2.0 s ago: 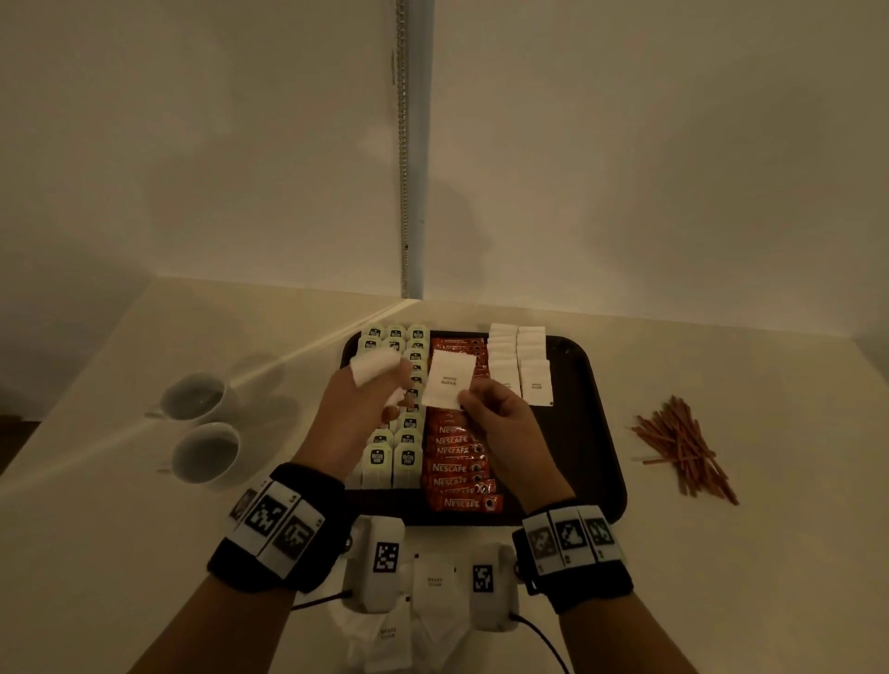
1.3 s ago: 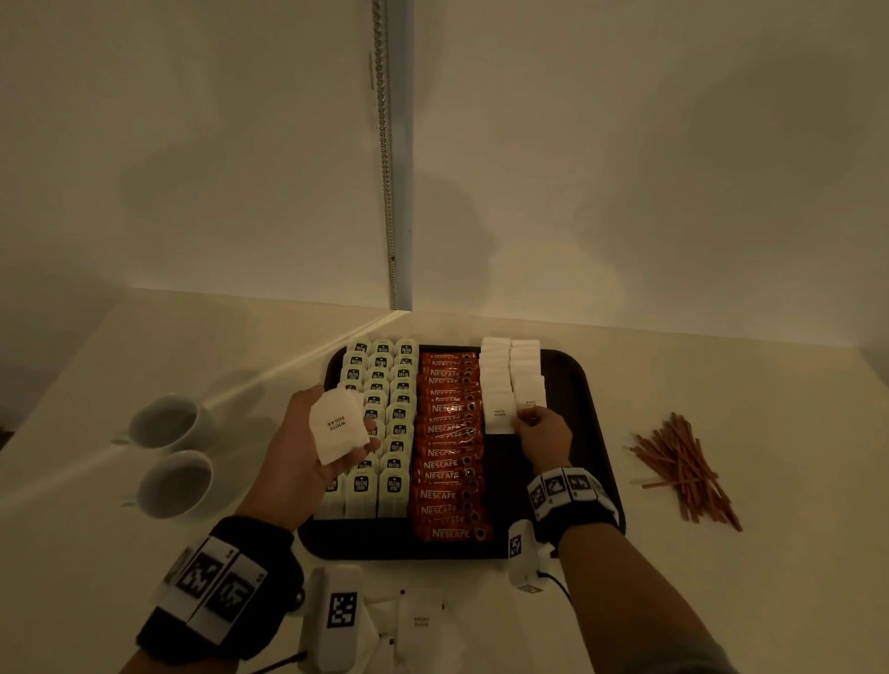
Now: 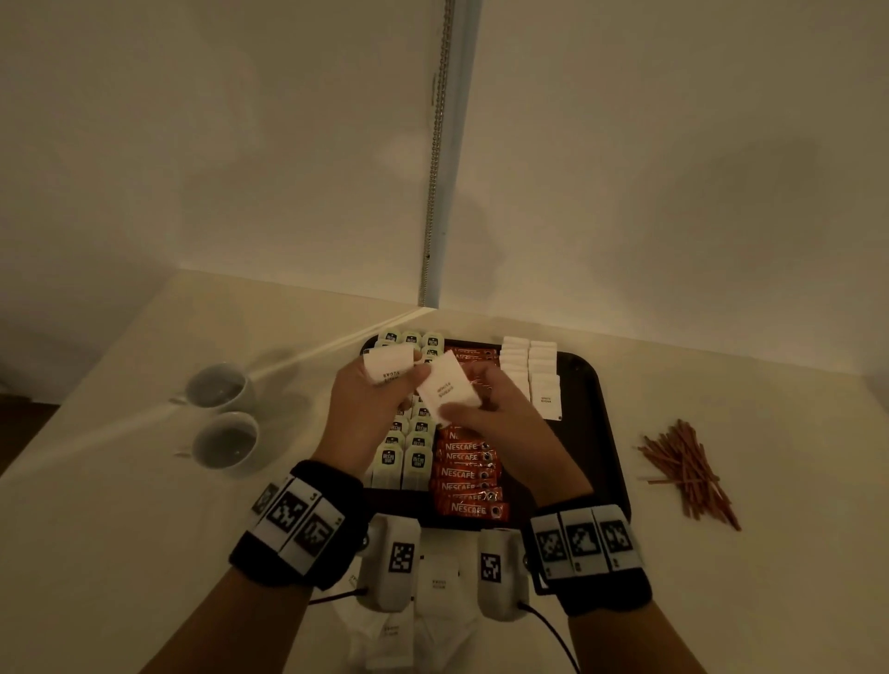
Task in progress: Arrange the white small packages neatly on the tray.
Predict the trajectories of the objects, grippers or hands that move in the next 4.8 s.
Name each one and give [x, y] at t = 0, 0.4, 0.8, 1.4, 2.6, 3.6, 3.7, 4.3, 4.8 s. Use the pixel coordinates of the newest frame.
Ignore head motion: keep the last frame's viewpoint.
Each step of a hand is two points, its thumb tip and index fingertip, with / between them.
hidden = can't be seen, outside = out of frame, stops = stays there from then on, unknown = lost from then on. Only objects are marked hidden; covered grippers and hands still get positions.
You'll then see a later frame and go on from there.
white sugar packet: [447, 388] [451, 379] [536, 401] [545, 410] stops
white sugar packet: [390, 366] [401, 369] [384, 397] [377, 402] [443, 381] [518, 416] stops
left hand: [424, 368]/[420, 354] [433, 368]/[427, 361] [385, 374]/[399, 374] [370, 379]/[386, 379] [434, 374]/[432, 366] [164, 582]/[186, 578] [157, 590]/[179, 586] [120, 659]/[144, 655] outside
right hand: [444, 404]/[454, 373] [461, 391]/[459, 389] [539, 413]/[536, 405] [562, 416]/[566, 415] [456, 397]/[451, 392] [535, 425]/[538, 423] [533, 424]/[539, 425] outside/[414, 557] [420, 668]/[431, 569]

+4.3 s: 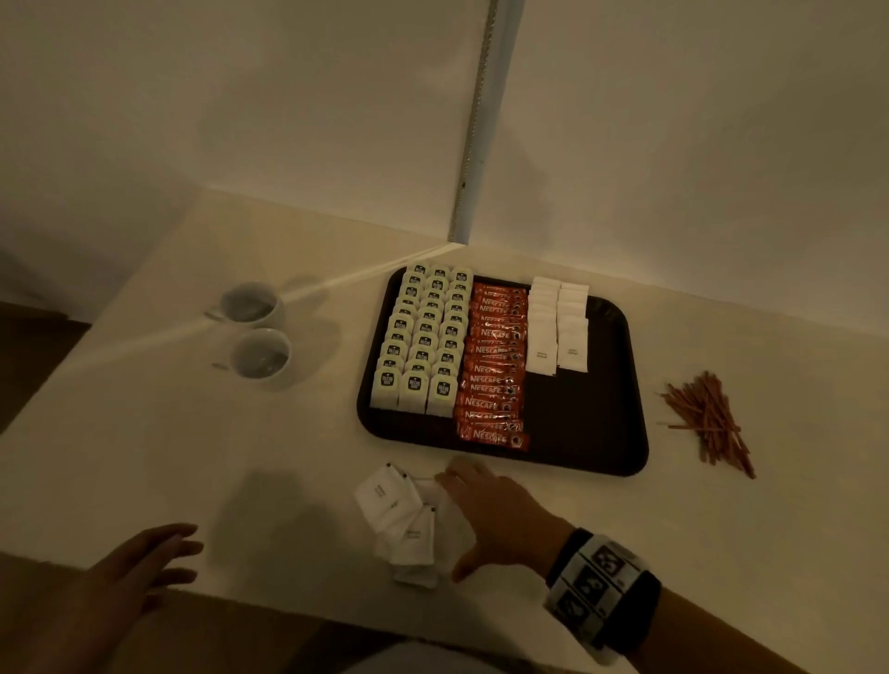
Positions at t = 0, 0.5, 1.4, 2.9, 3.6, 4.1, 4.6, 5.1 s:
white sugar packet: hidden hidden [473, 412] [524, 306] [549, 311] [573, 365] [574, 362] hidden
white sugar packet: hidden hidden hidden [465, 309] [476, 315] [461, 313] [472, 308] [496, 304]
left hand: [173, 533]/[194, 532] [164, 557]/[187, 553] [374, 400]/[397, 410] [500, 307]/[497, 295] [483, 300]/[497, 291] [456, 284]/[477, 286] [462, 298]/[473, 289] [479, 292]/[483, 279]
right hand: [452, 573]/[438, 473] [440, 566]/[453, 485] [473, 424]/[457, 389] [524, 326]/[540, 301] [557, 329]/[552, 321] [589, 375]/[590, 367] [588, 358]/[598, 357] [512, 281]/[505, 284]

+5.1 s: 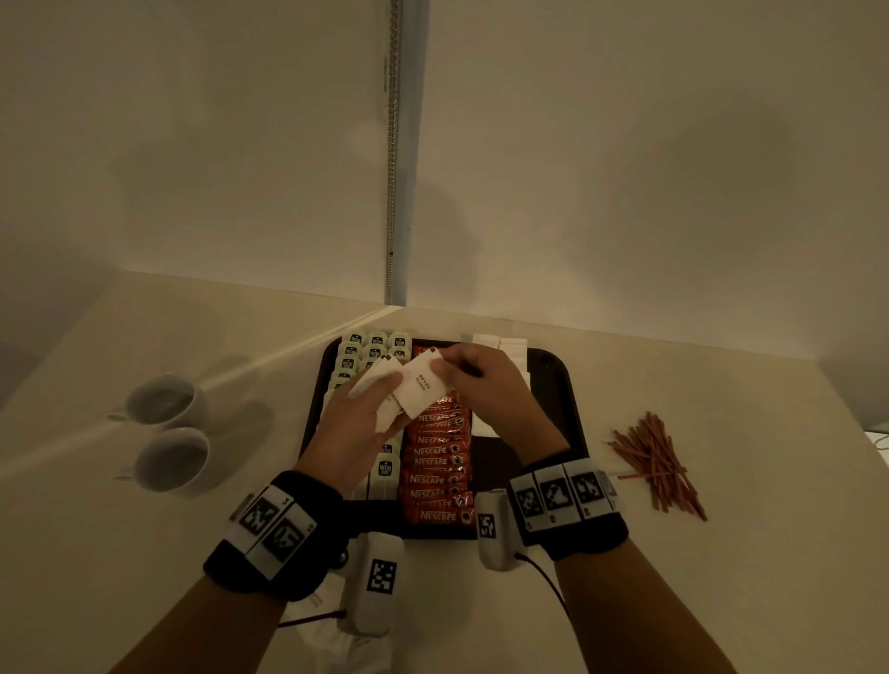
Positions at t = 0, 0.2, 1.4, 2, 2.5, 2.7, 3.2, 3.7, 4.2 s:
white sugar packet: [421, 384] [421, 356] [492, 426] [483, 427] stops
white sugar packet: [378, 378] [377, 377] [366, 398] [371, 394] [409, 342] [415, 358] [470, 366] [518, 426] [516, 426]
white sugar packet: hidden hidden hidden hidden [361, 369] [361, 371] [376, 392] [362, 399] [378, 389]
left hand: [399, 375]/[404, 360] [410, 381]/[407, 357] [354, 371]/[378, 368] [358, 378]/[375, 369] [397, 370]/[393, 354] [399, 365]/[392, 354] [379, 376]/[388, 362] [358, 380]/[368, 376] [377, 395]/[382, 381]
right hand: [434, 360]/[428, 362] [438, 374]/[435, 367] [508, 437]/[508, 431] [498, 426]/[505, 427] [428, 359]/[422, 358] [418, 384]/[412, 380] [482, 384]/[474, 386] [536, 432]/[537, 430] [530, 428]/[539, 432]

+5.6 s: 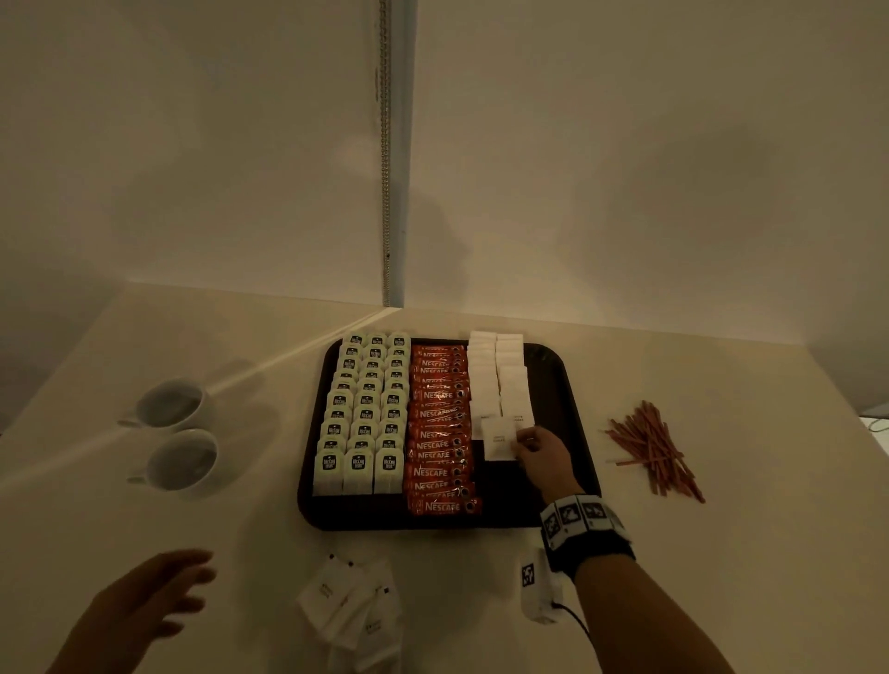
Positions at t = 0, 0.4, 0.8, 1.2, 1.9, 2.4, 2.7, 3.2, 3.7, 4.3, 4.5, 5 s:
white sugar packet: hidden hidden hidden hidden hidden [333, 576] [298, 484] [379, 395] [417, 402] [433, 358] [434, 364] [524, 385]
white sugar packet: hidden hidden hidden hidden hidden hidden hidden hidden hidden [373, 371] [379, 372] [375, 399]
left hand: [190, 571]/[210, 562] [69, 653]/[94, 637] outside/[95, 672] outside outside [73, 660]/[105, 644] [220, 477]/[272, 484] [362, 345]/[397, 363] [404, 347]/[431, 363] [413, 358]/[411, 354] [416, 361]/[414, 354] [364, 368]/[384, 352]
right hand: [514, 444]/[515, 436] [505, 435]/[510, 432] [390, 503]/[392, 481] [379, 659]/[291, 613] [333, 608]/[302, 600] [336, 573]/[306, 581] [296, 506]/[266, 488] [407, 366]/[383, 355] [417, 399]/[415, 355] [450, 383]/[452, 367] [448, 387]/[445, 376] [536, 395]/[531, 392]

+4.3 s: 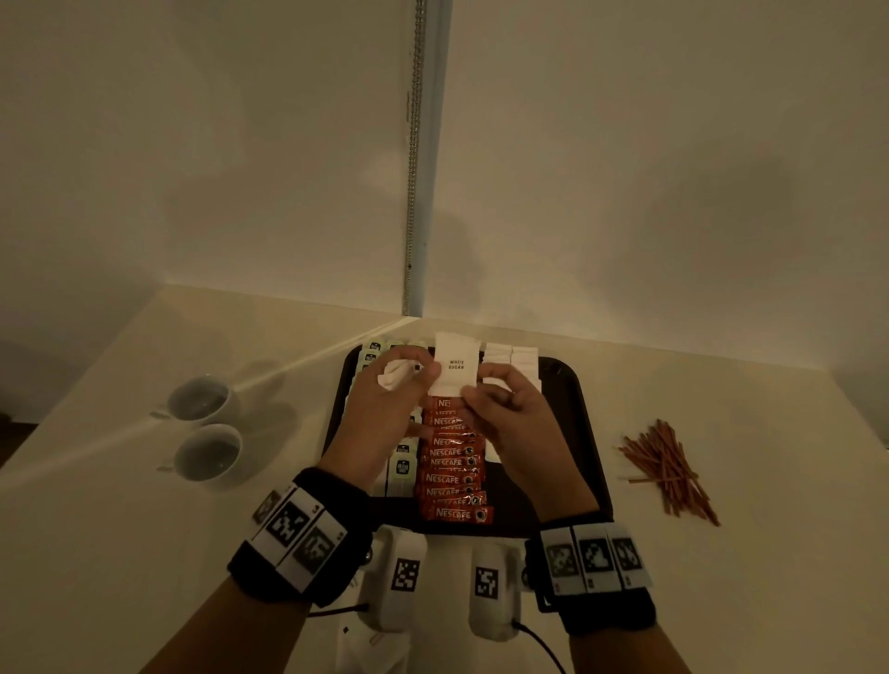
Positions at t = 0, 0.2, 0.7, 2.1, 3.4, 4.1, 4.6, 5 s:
white sugar packet: [456, 364] [457, 370] [540, 396] hidden [532, 444] stops
white sugar packet: [399, 374] [404, 375] [397, 402] [421, 369] [504, 454] hidden hidden hidden
white sugar packet: hidden hidden hidden [376, 376] [368, 409] [400, 397] [409, 374] [419, 389]
left hand: [437, 363]/[436, 359] [439, 366]/[438, 360] [389, 371]/[408, 357] [415, 373]/[412, 363] [356, 374]/[387, 380] [387, 375]/[398, 374] [392, 371]/[388, 360] [410, 382]/[402, 369]
right hand: [471, 389]/[473, 373] [469, 393]/[466, 383] [553, 407]/[548, 403] [443, 372]/[439, 370] [519, 462]/[522, 456] [448, 380]/[442, 384] [422, 397]/[415, 397] [431, 401]/[425, 394]

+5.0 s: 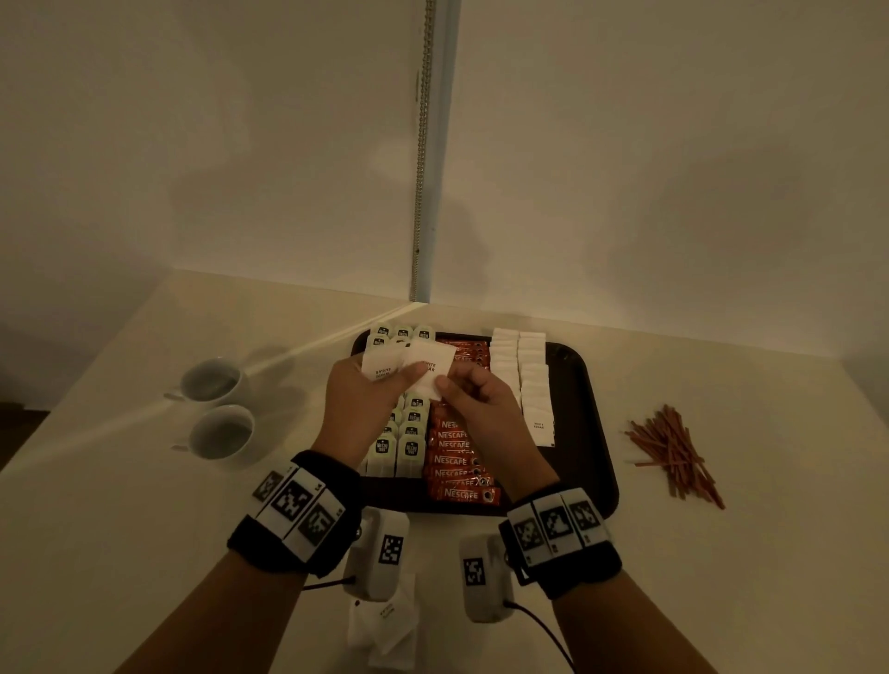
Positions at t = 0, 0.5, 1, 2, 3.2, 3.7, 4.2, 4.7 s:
white sugar packet: [429, 368] [543, 396] [541, 435] hidden [540, 430] stops
white sugar packet: [383, 363] [365, 385] [364, 381] [435, 365] [533, 447] [510, 450] [500, 456] [500, 456]
bunch of white sugar packets: [383, 625] [383, 625] [383, 625] [383, 625] [383, 625] [383, 625] [383, 625] [364, 605]
left hand: [420, 361]/[413, 348] [361, 362]/[382, 364] [359, 367]/[381, 365] [423, 349]/[422, 336] [238, 502]/[257, 497] [141, 599]/[166, 592] [110, 639]/[137, 629] outside
right hand: [441, 380]/[435, 373] [553, 406]/[552, 399] [558, 444]/[561, 438] [441, 384]/[441, 372] [544, 455]/[547, 448] [524, 457]/[530, 454] [386, 558]/[380, 504] [400, 648]/[341, 601]

